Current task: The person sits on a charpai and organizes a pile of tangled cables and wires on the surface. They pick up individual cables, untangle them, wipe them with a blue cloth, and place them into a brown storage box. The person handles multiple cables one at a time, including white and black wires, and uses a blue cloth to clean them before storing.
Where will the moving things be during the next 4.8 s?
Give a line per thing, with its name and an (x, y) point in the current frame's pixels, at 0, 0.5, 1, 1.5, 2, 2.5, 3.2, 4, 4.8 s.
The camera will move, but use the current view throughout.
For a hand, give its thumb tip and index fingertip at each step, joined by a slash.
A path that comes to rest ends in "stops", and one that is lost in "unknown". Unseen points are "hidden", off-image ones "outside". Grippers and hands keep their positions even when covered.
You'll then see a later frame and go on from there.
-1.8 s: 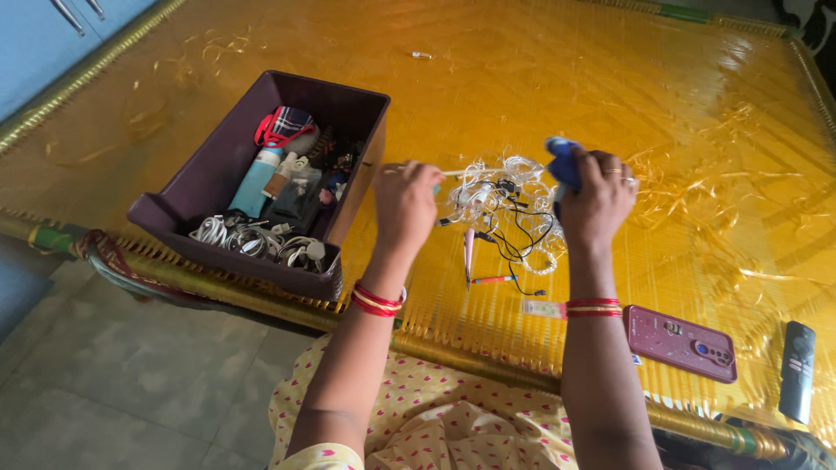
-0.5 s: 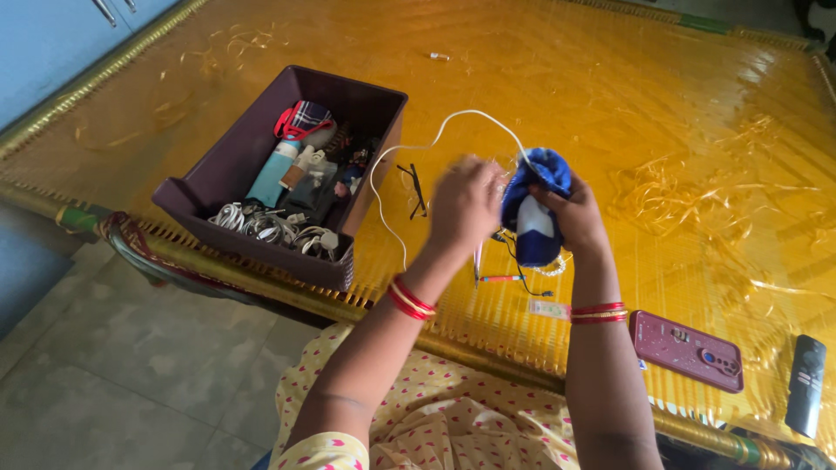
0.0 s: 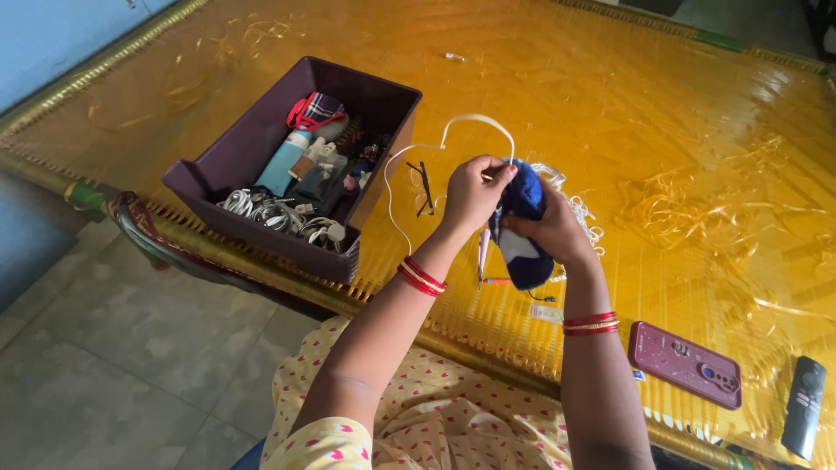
blue and white cloth: (522, 225) (526, 222) (517, 210) (518, 219) (534, 202) (544, 201) (514, 225) (512, 235) (521, 219)
white cable with round puck: (438, 144) (428, 144) (442, 154) (421, 110) (447, 181) (439, 184) (418, 198) (423, 196) (411, 251)
left hand: (515, 168)/(509, 172) (504, 152)/(503, 156) (514, 170)/(515, 171) (482, 119)/(485, 122) (519, 195)/(519, 193) (516, 220)/(500, 227) (518, 197)/(516, 175) (515, 173)/(507, 164) (506, 193)/(501, 176)
right hand: (504, 223)/(516, 180) (517, 194)/(518, 189) (508, 200)/(525, 174) (509, 199)/(520, 180) (543, 181)/(533, 181) (556, 176)/(549, 175) (542, 191)/(528, 173) (498, 208)/(507, 201) (519, 210)/(528, 185)

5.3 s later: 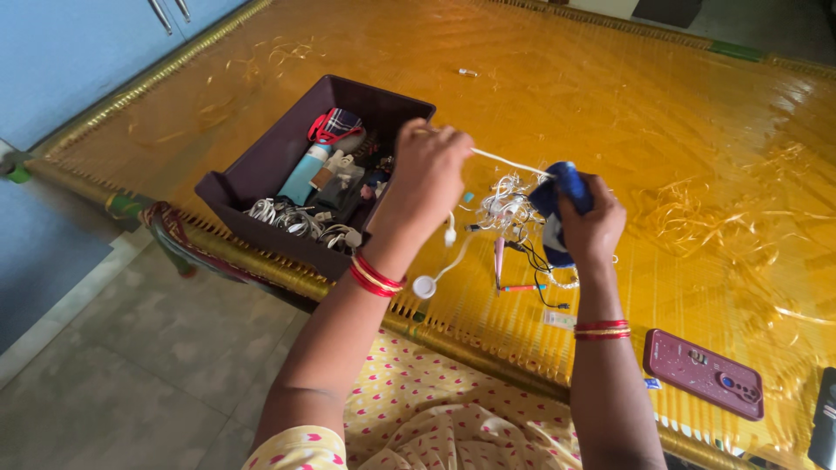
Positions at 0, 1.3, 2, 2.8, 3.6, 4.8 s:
blue and white cloth: (560, 209) (529, 221) (530, 226) (540, 214) (524, 223) (548, 225)
white cable with round puck: (490, 157) (404, 226) (492, 154) (465, 170) (464, 157) (485, 163)
left hand: (455, 152)/(466, 153) (511, 190)/(509, 180) (483, 152)/(484, 125) (541, 236)/(527, 217) (510, 217)/(507, 189) (525, 208)/(522, 206)
right hand: (560, 190)/(574, 177) (527, 197)/(536, 183) (524, 200)/(535, 188) (542, 182)/(549, 179) (520, 194)/(520, 191) (545, 183)/(542, 191)

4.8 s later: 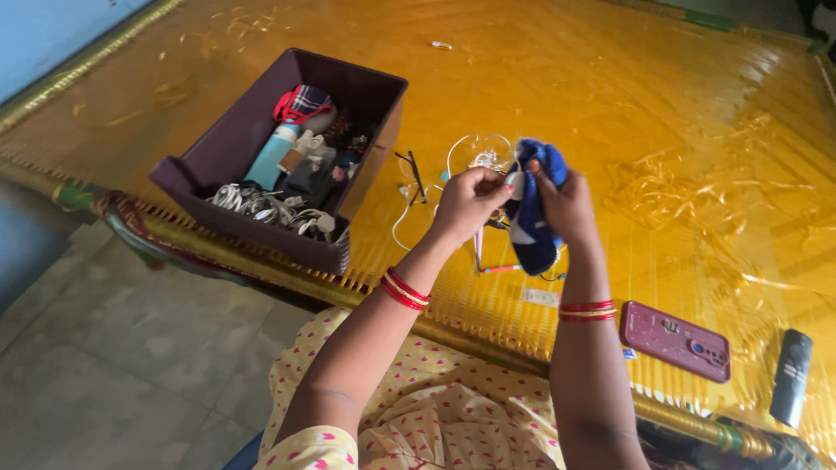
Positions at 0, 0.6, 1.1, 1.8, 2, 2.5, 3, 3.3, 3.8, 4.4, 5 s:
blue and white cloth: (536, 206) (616, 255) stops
white cable with round puck: (470, 144) (511, 194) (484, 207) (483, 192) (473, 157) (478, 169) (482, 202) (476, 194) (451, 154) (487, 197) (457, 160)
left hand: (511, 189)/(509, 187) (504, 196)/(512, 194) (476, 198)/(496, 204) (480, 178)/(501, 172) (465, 141)/(479, 126) (479, 158)/(483, 159) (498, 198)/(496, 204) (481, 176)/(489, 177) (455, 145)/(458, 135) (491, 197)/(497, 204) (447, 143)/(458, 137)
right hand: (532, 163)/(528, 172) (555, 180)/(588, 134) (512, 178)/(500, 167) (508, 188)/(498, 165) (481, 185)/(474, 177) (474, 196)/(472, 194) (512, 166)/(511, 178) (503, 170)/(498, 179) (456, 217)/(450, 220) (557, 157)/(539, 170) (457, 206)/(446, 209)

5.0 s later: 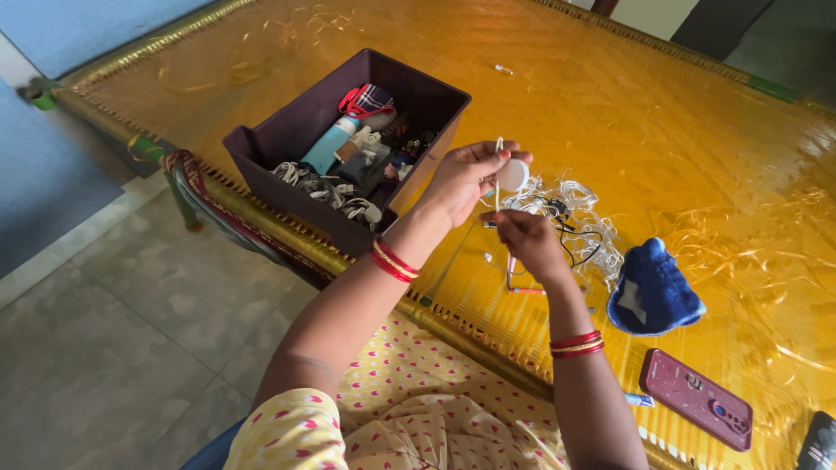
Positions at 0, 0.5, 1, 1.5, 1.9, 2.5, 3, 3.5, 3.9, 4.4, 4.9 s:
white cable with round puck: (507, 174) (517, 199) (525, 225) (496, 202) (500, 188) (514, 186) (506, 232) (515, 224) (515, 219) (511, 224) (499, 207)
left hand: (502, 155)/(514, 152) (520, 190)/(521, 194) (539, 227)/(522, 238) (499, 172)/(500, 198) (498, 157)/(502, 184) (518, 171)/(525, 171) (524, 194)/(523, 226) (526, 247)/(521, 237) (517, 226)/(516, 229) (507, 213)/(509, 216) (495, 201)/(503, 206)
right hand: (498, 218)/(486, 219) (537, 208)/(526, 219) (577, 189)/(564, 203) (542, 198)/(528, 210) (517, 225)/(506, 219) (498, 233)/(499, 222) (509, 222)/(520, 207) (518, 218)/(529, 210) (519, 212)/(528, 204) (527, 200)/(526, 201) (508, 210)/(516, 203)

